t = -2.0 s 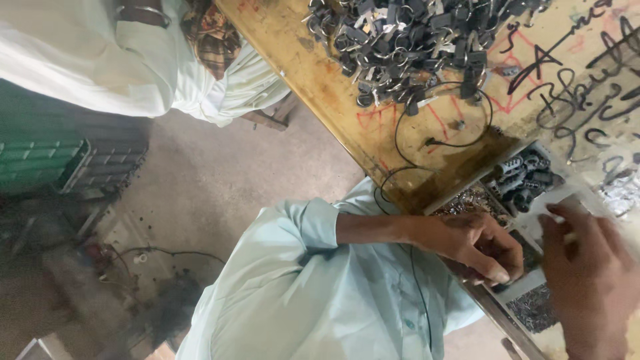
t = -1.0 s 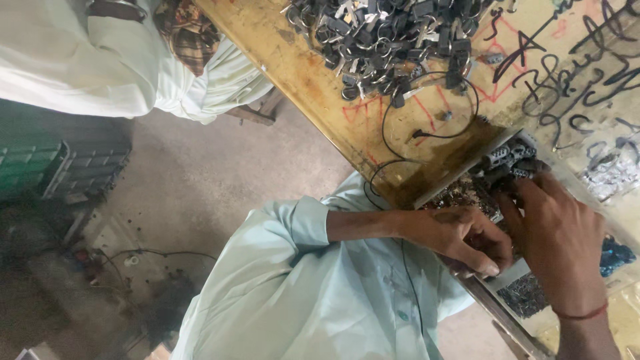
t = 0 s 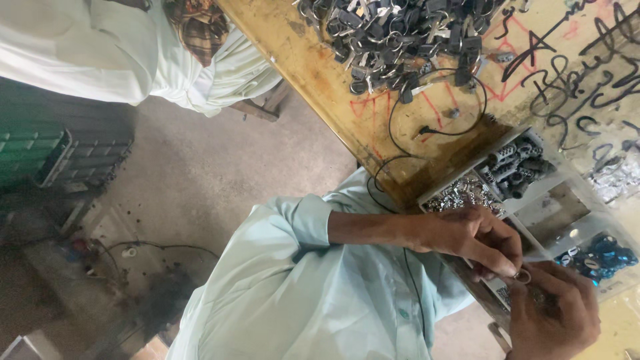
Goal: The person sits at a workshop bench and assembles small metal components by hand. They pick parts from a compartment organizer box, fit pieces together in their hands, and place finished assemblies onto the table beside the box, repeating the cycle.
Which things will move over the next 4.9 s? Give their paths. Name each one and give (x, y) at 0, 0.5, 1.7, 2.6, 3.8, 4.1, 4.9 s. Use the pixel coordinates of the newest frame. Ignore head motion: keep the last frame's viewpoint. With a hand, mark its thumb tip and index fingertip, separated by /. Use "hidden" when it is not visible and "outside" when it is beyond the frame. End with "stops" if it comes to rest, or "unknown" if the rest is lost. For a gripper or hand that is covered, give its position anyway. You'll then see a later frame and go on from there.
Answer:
small lock cylinder assembly: (522, 275) (515, 272) (516, 273) (540, 259) (531, 228) (544, 251) (527, 265)
left hand: (512, 273)/(508, 277) (507, 280)/(494, 268) (508, 290)/(511, 277) (522, 263)/(543, 256) (518, 233)/(533, 226) (531, 256)/(542, 252) (514, 272)/(533, 264)
right hand: (516, 277)/(531, 275) (526, 284)/(524, 273) (524, 290)/(533, 278) (600, 315)/(606, 310) (577, 325)/(631, 332) (586, 318)/(611, 330) (586, 333)/(591, 332)

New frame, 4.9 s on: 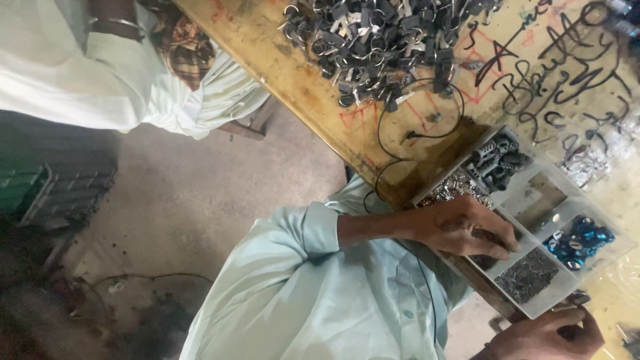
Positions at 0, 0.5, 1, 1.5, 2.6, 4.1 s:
small lock cylinder assembly: (513, 252) (512, 243) (515, 238) (513, 242) (508, 244) (480, 251)
left hand: (502, 260)/(518, 251) (502, 252)/(514, 244) (504, 246)/(514, 241) (500, 249)/(513, 243) (499, 252)/(510, 244) (468, 258)/(480, 249)
right hand: (574, 312)/(579, 311) (580, 299)/(584, 294) (588, 286)/(591, 280) (594, 285)/(596, 279) (584, 266)/(583, 262) (543, 262)/(552, 268)

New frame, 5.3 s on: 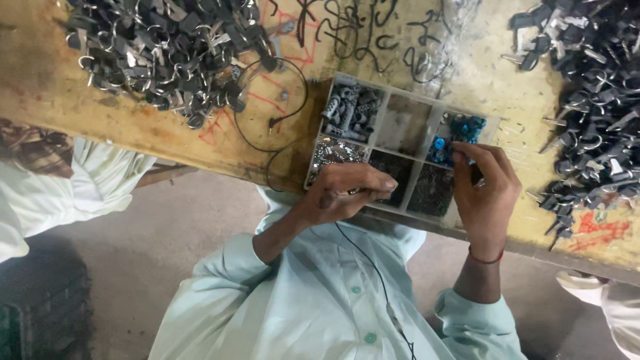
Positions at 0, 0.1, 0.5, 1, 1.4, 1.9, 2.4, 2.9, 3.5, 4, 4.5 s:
small lock cylinder assembly: (392, 190) (393, 189) (403, 184) (408, 190) (410, 189) (406, 190) (401, 193) (400, 196) (398, 210) (400, 200) (439, 177)
blue metal cap: hidden hidden hidden hidden hidden hidden hidden (470, 142) (402, 208) (408, 200) hidden
left hand: (385, 199)/(384, 187) (385, 197)/(386, 187) (395, 190)/(402, 184) (399, 197)/(404, 191) (399, 195)/(406, 188) (397, 194)/(404, 189) (390, 198)/(399, 190) (386, 200)/(397, 195) (384, 222)/(389, 216) (402, 208)/(409, 192) (414, 203)/(427, 175)
right hand: (459, 151)/(459, 142) (444, 152)/(444, 141) (380, 84)/(390, 85) (378, 91)/(386, 89) (400, 101)/(409, 98) (533, 90)/(529, 86) (452, 145)/(461, 141) (473, 143)/(466, 134) (412, 211)/(417, 206) (517, 192)/(526, 189) (460, 188)/(480, 184)

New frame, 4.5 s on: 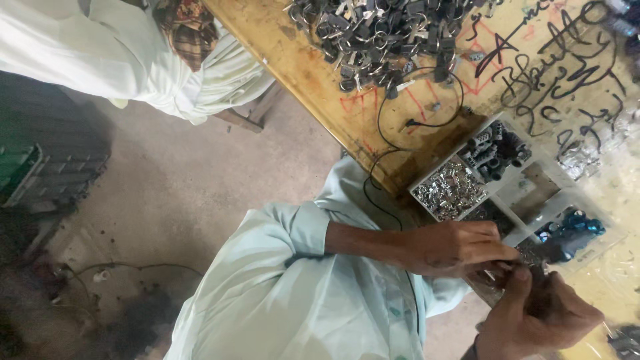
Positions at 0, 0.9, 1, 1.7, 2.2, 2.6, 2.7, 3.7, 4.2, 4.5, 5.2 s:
small lock cylinder assembly: (515, 265) (483, 306) (502, 307) hidden hidden hidden hidden hidden hidden hidden hidden
left hand: (481, 274)/(514, 256) (483, 290)/(482, 281) (470, 274)/(459, 266) (443, 212)/(458, 197) (442, 212)/(451, 205) (430, 208)/(449, 197) (431, 204)/(446, 197) (454, 243)/(467, 236) (471, 264)/(495, 255) (485, 263)/(494, 259) (484, 266)/(489, 265)
right hand: (524, 287)/(550, 295) (474, 293)/(507, 281) (506, 288)/(509, 282) (472, 244)/(479, 239) (467, 247)/(476, 245) (475, 248)/(485, 243) (480, 250)/(489, 248) (483, 259)/(468, 258) (490, 267)/(481, 258) (504, 265)/(492, 259) (501, 264)/(505, 253)

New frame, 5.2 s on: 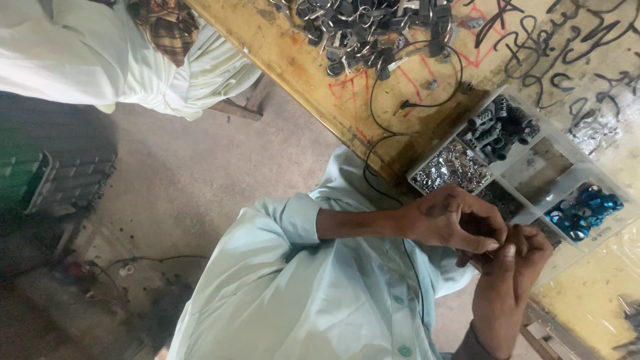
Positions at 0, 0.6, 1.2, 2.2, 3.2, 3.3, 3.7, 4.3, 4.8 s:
left hand: (493, 248)/(499, 246) (489, 240)/(497, 235) (472, 246)/(477, 241) (497, 275)/(502, 272) (500, 281)/(503, 278) (496, 282)/(498, 278) (466, 261)/(469, 260) (476, 249)/(467, 245) (475, 259)/(462, 252)
right hand: (512, 245)/(517, 232) (518, 256)/(531, 259) (510, 263)/(518, 260) (494, 285)/(510, 286) (498, 289)/(509, 285) (498, 290)/(511, 282) (494, 152)/(510, 139) (496, 256)/(503, 241) (486, 265)/(493, 252)

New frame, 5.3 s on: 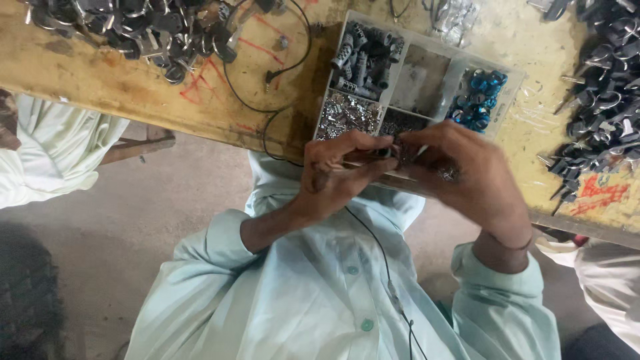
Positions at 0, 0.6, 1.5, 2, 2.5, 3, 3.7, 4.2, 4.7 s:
small lock cylinder assembly: (385, 152) (405, 138) (408, 169) (407, 165) (424, 155) (421, 150) (403, 170) (403, 177) (387, 158)
blue metal cap: hidden hidden hidden hidden hidden hidden (411, 174) (405, 180) (393, 158)
left hand: (391, 164)/(389, 144) (398, 147)/(401, 134) (398, 180)/(404, 169) (396, 176)/(405, 162) (413, 167)/(425, 153) (415, 160)/(420, 147) (388, 189)/(397, 180) (389, 193)/(400, 184) (385, 169)/(398, 153)
right hand: (407, 163)/(406, 135) (429, 37)/(434, 45) (388, 98)/(394, 78) (453, 93)/(459, 88) (488, 103)/(497, 105) (498, 93)/(500, 93) (415, 183)/(416, 165) (407, 185)/(416, 158) (526, 127)/(531, 111)

